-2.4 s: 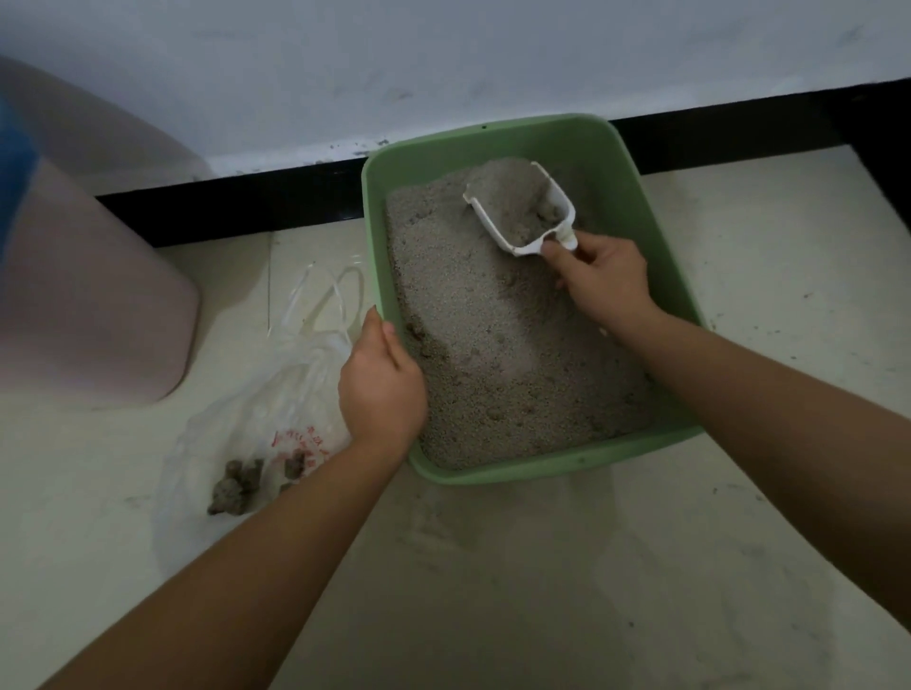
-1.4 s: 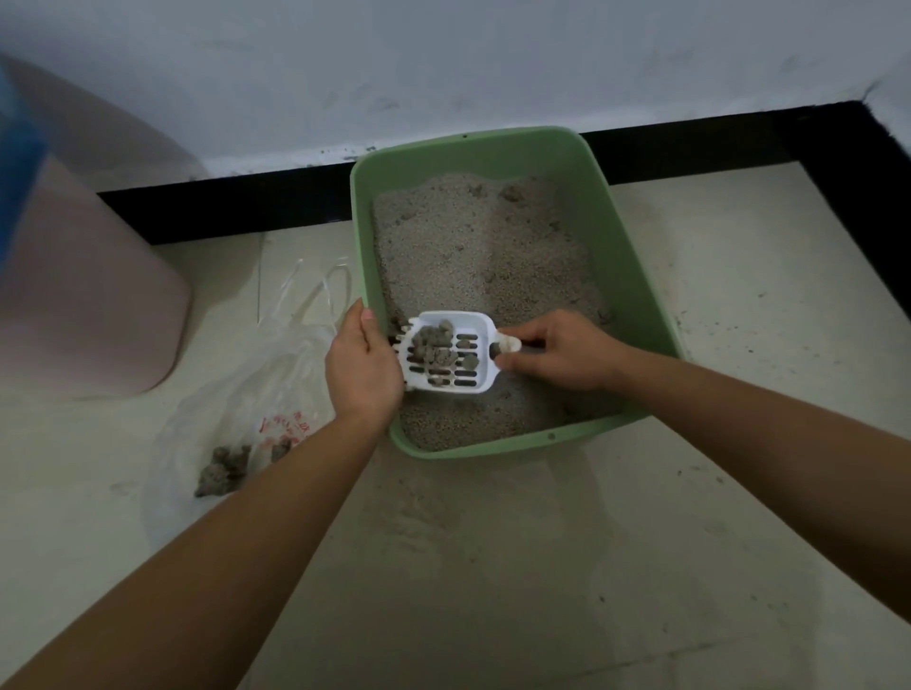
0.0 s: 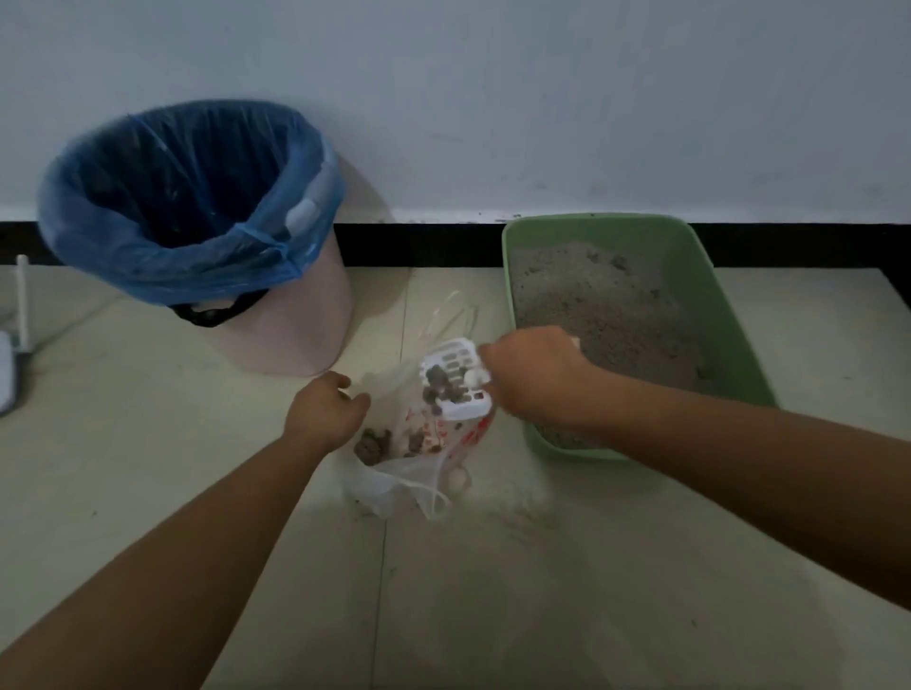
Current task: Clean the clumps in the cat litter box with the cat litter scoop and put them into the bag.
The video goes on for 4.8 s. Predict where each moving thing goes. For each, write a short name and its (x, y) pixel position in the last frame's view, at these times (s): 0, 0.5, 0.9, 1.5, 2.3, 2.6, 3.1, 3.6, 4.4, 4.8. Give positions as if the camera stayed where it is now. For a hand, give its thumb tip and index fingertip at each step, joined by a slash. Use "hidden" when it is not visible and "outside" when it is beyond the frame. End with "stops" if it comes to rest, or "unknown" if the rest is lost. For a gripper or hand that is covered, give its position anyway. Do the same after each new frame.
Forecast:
white slotted litter scoop: (455, 380) (449, 363) (600, 309) (627, 386) (575, 353) (573, 346) (576, 385) (572, 373) (571, 346) (571, 343)
translucent plastic bag with red print: (410, 441) (415, 438) (445, 433) (407, 422) stops
left hand: (366, 395)/(346, 382) (351, 391)/(355, 379) (448, 347)/(446, 351) (520, 347)/(523, 355) (518, 352)/(533, 380) (519, 352)/(537, 376) (513, 350)/(521, 350) (511, 351)/(512, 349) (510, 351)/(502, 348) (511, 353)/(511, 357)
right hand: (489, 373)/(493, 370) (519, 371)/(482, 334) (631, 305)/(644, 307) (647, 381)/(673, 379) (596, 349)/(607, 351) (597, 334)/(591, 324) (606, 377)/(590, 360) (607, 367)/(590, 350) (609, 339)/(599, 343) (600, 342)/(604, 347)

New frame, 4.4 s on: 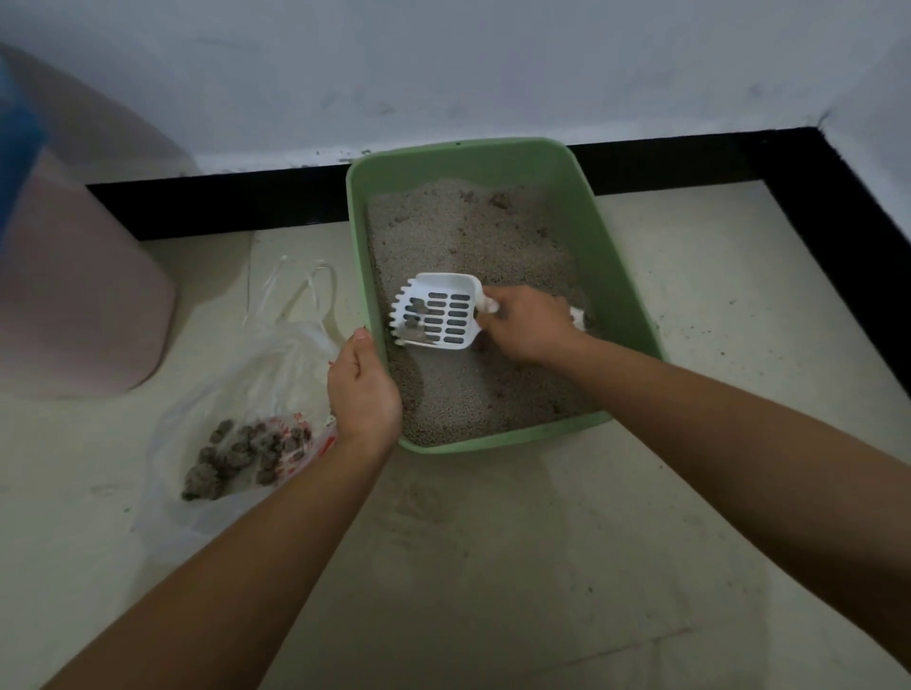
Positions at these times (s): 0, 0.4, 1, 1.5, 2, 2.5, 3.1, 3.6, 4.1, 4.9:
white slotted litter scoop: (441, 310) (440, 307) (437, 319) (445, 294) (449, 355) (458, 375) (451, 386) (456, 384) (449, 368) (252, 384)
translucent plastic bag with red print: (242, 438) (242, 438) (242, 438) (242, 438) (242, 438) (242, 438) (242, 438) (242, 438) (242, 438) (257, 460)
left hand: (357, 332)/(357, 326) (359, 333)/(369, 334) (357, 331)/(360, 326) (358, 332)/(361, 325) (357, 334)/(355, 327) (357, 335)/(379, 332) (343, 350)/(386, 335) (348, 358)/(382, 338) (349, 354)/(382, 335) (163, 430)/(150, 396)
right hand: (481, 298)/(475, 302) (471, 303)/(479, 306) (480, 314)/(470, 303) (473, 293)/(480, 274) (485, 343)/(465, 322) (494, 353)/(470, 332) (503, 387)/(480, 370) (501, 380)/(483, 359) (496, 368)/(479, 346) (347, 379)/(329, 379)

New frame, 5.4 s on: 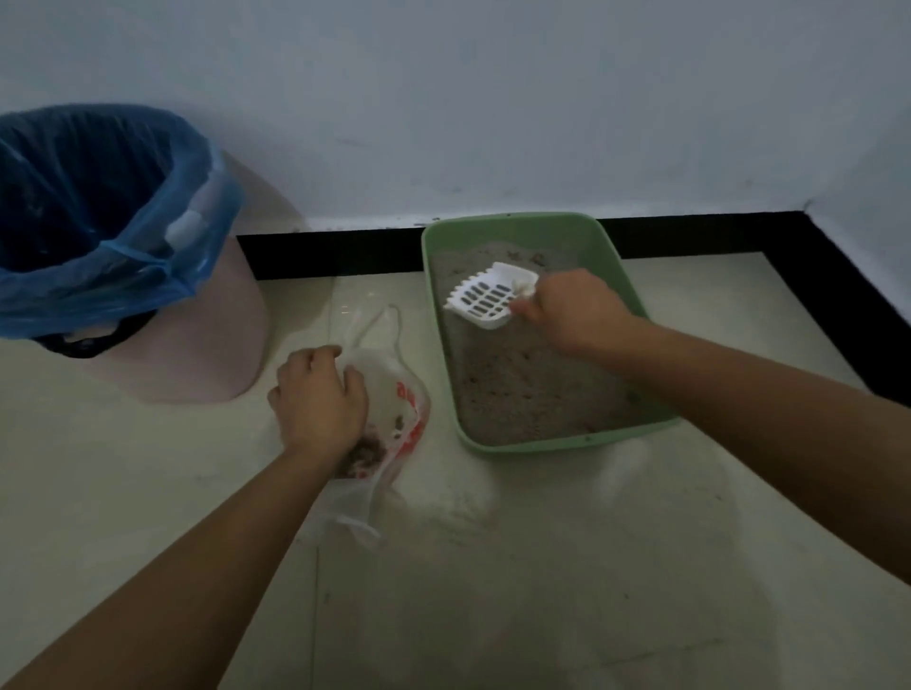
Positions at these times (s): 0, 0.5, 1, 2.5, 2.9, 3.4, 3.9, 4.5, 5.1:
white slotted litter scoop: (491, 296) (649, 307) (580, 275) (604, 319) (579, 372) (545, 341) (525, 309) (540, 294) (532, 318)
translucent plastic bag with red print: (370, 434) (345, 420) stops
left hand: (347, 369)/(333, 350) (483, 351)/(446, 316) (452, 338)/(438, 302) (440, 340)/(436, 295) (443, 339)/(439, 298) (439, 337)/(438, 298) (439, 337)/(439, 298) (440, 331)/(436, 296) (454, 373)/(436, 350)
right hand: (513, 296)/(538, 312) (653, 344)/(659, 351) (615, 302)/(619, 286) (631, 308)/(649, 323) (608, 378)/(614, 397) (563, 339)/(572, 382) (547, 327)/(552, 352) (576, 332)/(582, 355) (570, 351)/(577, 376)

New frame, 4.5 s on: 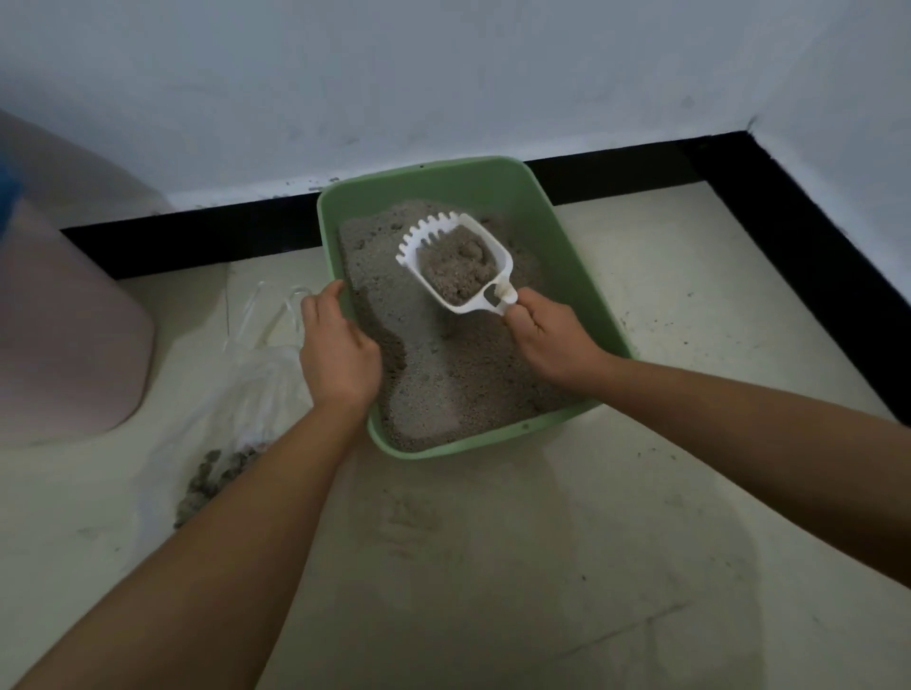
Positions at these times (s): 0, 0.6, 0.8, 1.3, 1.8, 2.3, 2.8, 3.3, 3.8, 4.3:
white slotted litter scoop: (460, 263) (454, 293) (425, 324) (417, 336) (414, 323) (270, 399) (362, 251) (507, 208) (496, 217) (462, 216)
translucent plastic bag with red print: (221, 444) (221, 444) (221, 444) (221, 444) (221, 444) (257, 481) (286, 454) (234, 430) stops
left hand: (347, 321)/(338, 279) (362, 374)/(343, 346) (362, 374)/(342, 346) (359, 375)/(342, 348) (341, 361)/(353, 346) (91, 423)/(131, 420) (181, 377)/(190, 383) (363, 286)/(327, 264) stops
right hand: (506, 304)/(516, 329) (501, 327)/(512, 353) (473, 342)/(494, 368) (459, 345)/(482, 372) (466, 338)/(479, 364) (339, 406)/(337, 394) (411, 299)/(421, 299) (529, 237)/(543, 227) (503, 243)/(520, 257) (485, 236)/(495, 252)

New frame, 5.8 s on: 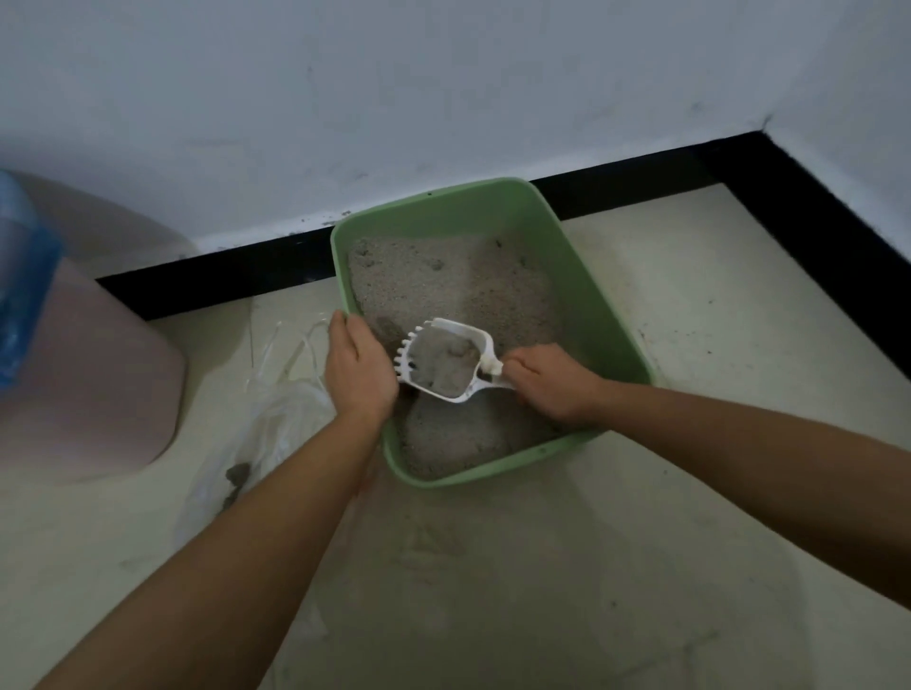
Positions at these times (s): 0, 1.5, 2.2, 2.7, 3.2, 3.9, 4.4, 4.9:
white slotted litter scoop: (448, 360) (424, 353) (269, 461) (492, 309) (522, 339) (445, 396) (424, 388) (411, 337)
translucent plastic bag with red print: (256, 455) (256, 455) (283, 513) (266, 495) stops
green litter box: (480, 330) (469, 336) (461, 331) (476, 343) (485, 338) (463, 332) (468, 330) (473, 325)
left hand: (349, 319)/(338, 309) (335, 370)/(384, 371) (137, 437)/(185, 451) (351, 370)/(328, 369) (365, 383)/(347, 365) (362, 389)/(351, 365) (364, 392)/(356, 370) (359, 387)/(360, 372)
right hand: (506, 360)/(520, 387) (478, 362)/(490, 389) (329, 463)/(327, 448) (526, 281)/(555, 286) (523, 308)/(587, 319) (456, 393)/(474, 383) (444, 387)/(442, 379) (421, 340)/(432, 367)

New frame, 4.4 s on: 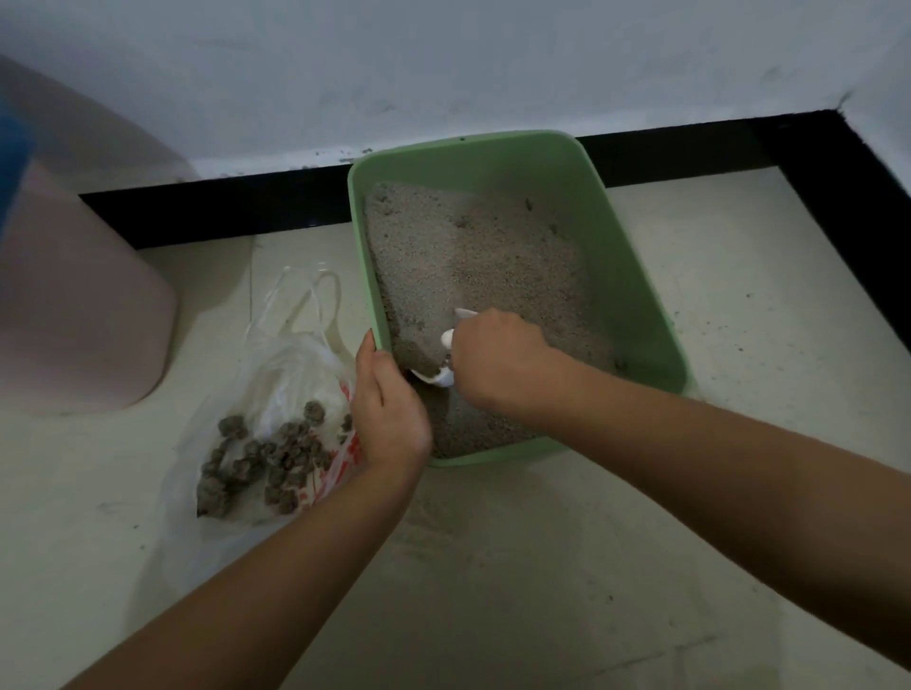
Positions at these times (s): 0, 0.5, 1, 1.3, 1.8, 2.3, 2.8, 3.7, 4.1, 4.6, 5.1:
white slotted litter scoop: (438, 357) (429, 299) (435, 272) (479, 273) (448, 321) (446, 332) (445, 324) (278, 356) (269, 399) (297, 442) (281, 447)
translucent plastic bag with red print: (259, 455) (259, 455) (259, 455) (259, 455) (259, 455) (259, 455) (259, 455) (275, 466) (273, 472) (267, 473) (268, 479)
left hand: (375, 354)/(366, 329) (370, 348)/(370, 332) (370, 350)/(368, 334) (367, 355)/(365, 336) (368, 354)/(366, 333) (365, 355)/(368, 333) (369, 354)/(377, 329) (185, 415)/(159, 390) (168, 444)/(171, 411) (170, 445)/(177, 414) (187, 429)/(179, 403)
right hand: (461, 359)/(459, 349) (440, 303)/(448, 334) (459, 304)/(473, 324) (506, 318)/(520, 330) (488, 352)/(504, 361) (491, 349)/(507, 363) (490, 346)/(502, 355) (358, 378)/(343, 350) (343, 395)/(306, 359) (362, 440)/(349, 414) (367, 434)/(334, 404)

